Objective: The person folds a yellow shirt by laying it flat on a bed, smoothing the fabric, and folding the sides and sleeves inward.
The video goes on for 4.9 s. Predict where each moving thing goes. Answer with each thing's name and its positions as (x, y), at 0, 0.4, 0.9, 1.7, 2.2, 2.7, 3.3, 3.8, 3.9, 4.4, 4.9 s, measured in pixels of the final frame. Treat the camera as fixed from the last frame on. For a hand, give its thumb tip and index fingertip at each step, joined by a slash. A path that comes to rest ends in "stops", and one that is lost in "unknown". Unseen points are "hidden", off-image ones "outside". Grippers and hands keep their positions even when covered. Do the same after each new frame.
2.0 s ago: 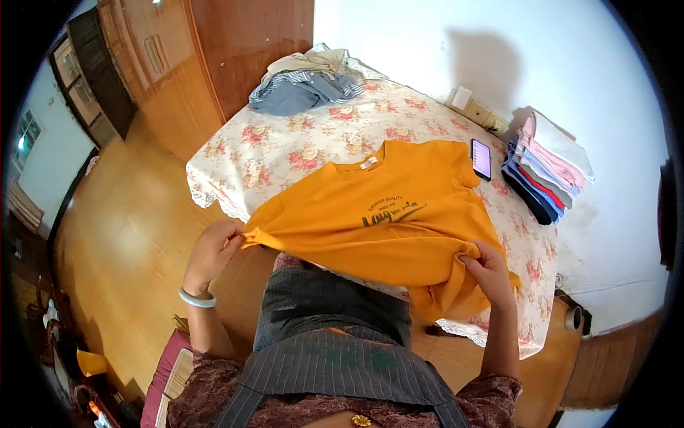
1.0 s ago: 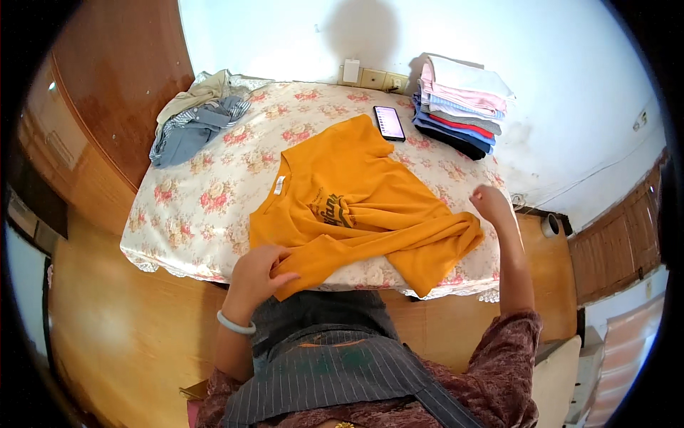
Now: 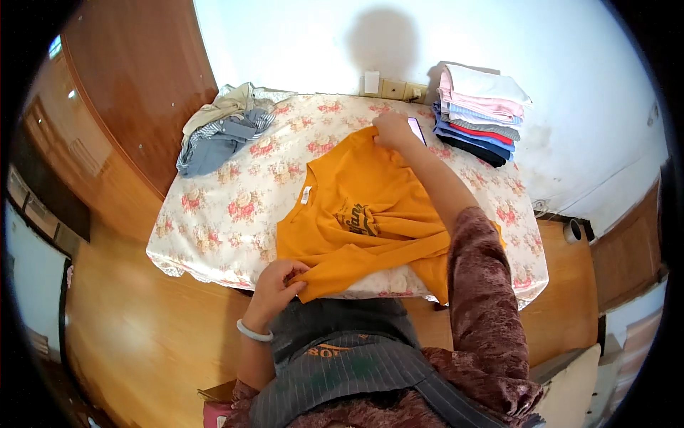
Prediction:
yellow T-shirt: (374, 212) (362, 219) (369, 226) (395, 230) (396, 231) (381, 218) (369, 219) (371, 231) (374, 232) (369, 247) (389, 218)
left hand: (304, 284)/(303, 270) (305, 285)/(304, 275) (329, 293)/(337, 285) (324, 287)/(321, 281) (323, 277)/(328, 268) (343, 270)/(341, 264) (322, 266)/(317, 255) (329, 273)/(329, 266) (331, 276)/(332, 267) stops
right hand: (380, 137)/(380, 131) (374, 241)/(372, 231) (340, 287)/(334, 267) (336, 218)/(340, 207) (333, 234)/(331, 231) (345, 259)/(332, 244) (372, 266)/(361, 231) (370, 276)/(362, 252) (363, 278)/(357, 259) (337, 196)/(340, 198) (344, 250)/(347, 241)

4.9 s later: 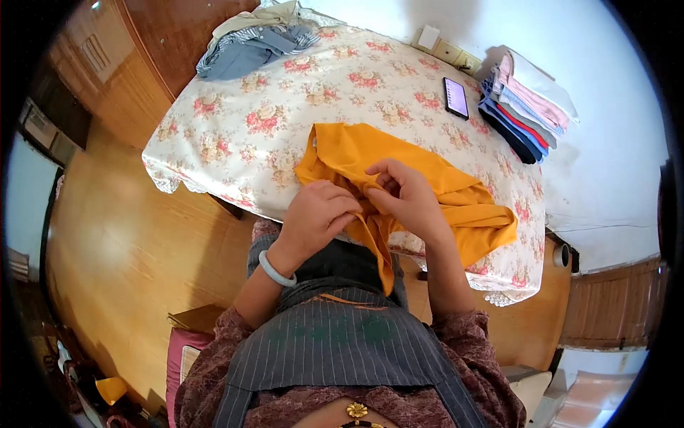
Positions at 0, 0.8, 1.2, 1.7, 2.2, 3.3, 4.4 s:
yellow T-shirt: (427, 171) (421, 177) (413, 173) (413, 185) (394, 185) (389, 192) (371, 210)
left hand: (352, 217)/(354, 209) (353, 206)/(352, 195) (336, 175)/(337, 164) (311, 162)/(310, 156) (293, 174)/(292, 168) (286, 171)/(290, 171) (298, 224)/(294, 218)
right hand: (371, 191)/(375, 182) (371, 205)/(373, 199) (399, 208)/(403, 200) (372, 238)/(368, 231) (402, 201)/(407, 178) (340, 235)/(333, 226) (367, 189)/(373, 179)

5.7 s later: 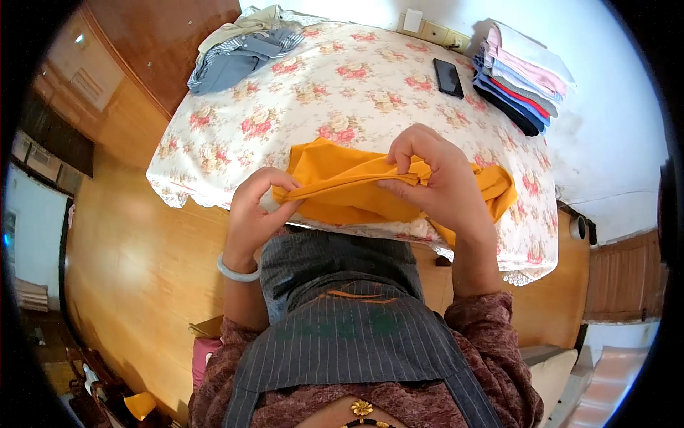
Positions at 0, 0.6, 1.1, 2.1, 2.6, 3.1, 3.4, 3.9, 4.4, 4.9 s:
yellow T-shirt: (379, 193) (382, 187) (374, 188) (389, 187) (382, 179) (401, 179) (392, 182) (402, 184) (401, 188) (386, 186)
left hand: (296, 196)/(290, 189) (316, 193)/(313, 178) (313, 186)/(303, 167) (293, 198)/(288, 191) (296, 194)/(289, 189) (296, 192)/(290, 184) (295, 190)/(289, 183) (289, 188)/(284, 183) (274, 178)/(268, 172) (259, 170)/(256, 162)
right hand: (385, 183)/(408, 168) (423, 175)/(439, 161) (387, 171)/(403, 152) (387, 200)/(384, 181) (374, 216)/(386, 200) (383, 220)/(379, 200) (381, 219)/(382, 208) (402, 209)/(409, 198) (414, 179)/(422, 171) (401, 179)/(417, 155)

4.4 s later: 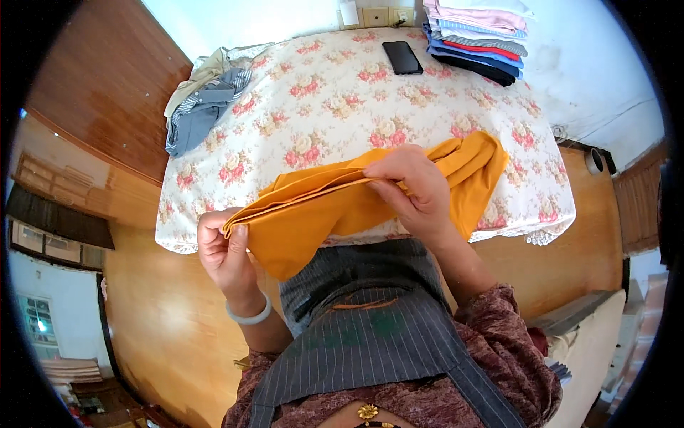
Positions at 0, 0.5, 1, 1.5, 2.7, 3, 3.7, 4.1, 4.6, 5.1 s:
yellow T-shirt: (358, 198) (344, 200) (341, 208) (413, 187) (282, 93) (327, 158) (345, 166) (327, 173) (313, 184) (297, 196)
left hand: (239, 225)/(233, 221) (233, 218)/(228, 212) (241, 219)/(233, 216) (301, 221)/(272, 185) (138, 135)/(139, 128) (238, 233)/(233, 223) (237, 251)/(232, 246) (243, 262)/(238, 250) (250, 267)/(244, 258) (269, 275)/(259, 268)
right hand: (371, 184)/(375, 174) (350, 191)/(354, 164) (367, 198)/(377, 183) (331, 214)/(341, 196) (463, 27)/(459, 18) (466, 133)/(464, 128) (454, 158)/(454, 156) (441, 194)/(438, 163) (482, 166)/(477, 158) (422, 115)/(410, 107)

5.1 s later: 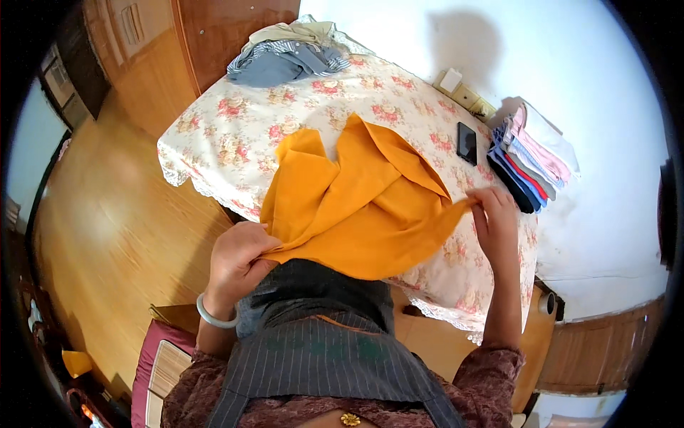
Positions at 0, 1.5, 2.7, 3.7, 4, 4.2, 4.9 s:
yellow T-shirt: (355, 203) (371, 197) (376, 201) (376, 178) (419, 130) (404, 160) (397, 168)
left hand: (278, 256)/(277, 244) (247, 244)/(251, 235) (248, 248)/(254, 238) (236, 139)/(232, 132) (207, 12)/(210, 13) (225, 37)/(224, 25) (237, 47)/(240, 35)
right hand: (476, 204)/(473, 193) (460, 230)/(461, 224) (467, 192)/(468, 194) (484, 173)/(484, 171) (543, 131)/(546, 125) (511, 166)/(518, 152) (507, 165)/(508, 159)

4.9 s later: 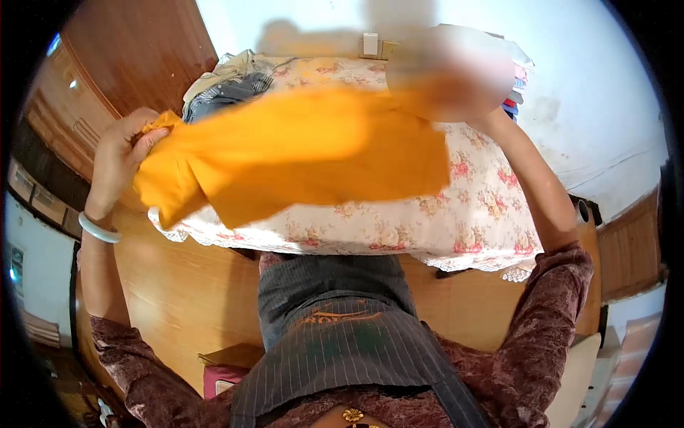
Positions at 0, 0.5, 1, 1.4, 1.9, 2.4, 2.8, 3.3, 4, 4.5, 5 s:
yellow T-shirt: (305, 150) (299, 151) (308, 151) (306, 154) (313, 135) (321, 108) (336, 114) (362, 62) (358, 193) (353, 194) (356, 187)
left hand: (151, 127)/(151, 118) (144, 127)/(143, 123) (145, 116)/(147, 114) (153, 125)/(154, 122) (137, 118)/(140, 115) (140, 84)/(143, 82) (194, 102)/(201, 83) (206, 78)/(214, 64) (267, 261)/(267, 247) (284, 144)/(281, 131) (256, 137)/(249, 136)
right hand: (428, 92)/(428, 86) (447, 88)/(441, 79) (453, 91)/(444, 88) (453, 121)/(445, 117) (475, 98)/(465, 86) (485, 62)/(474, 52) (484, 61)/(474, 54) (508, 76)/(504, 68) (485, 221)/(479, 215) (434, 139)/(435, 133) (448, 128)/(453, 129)

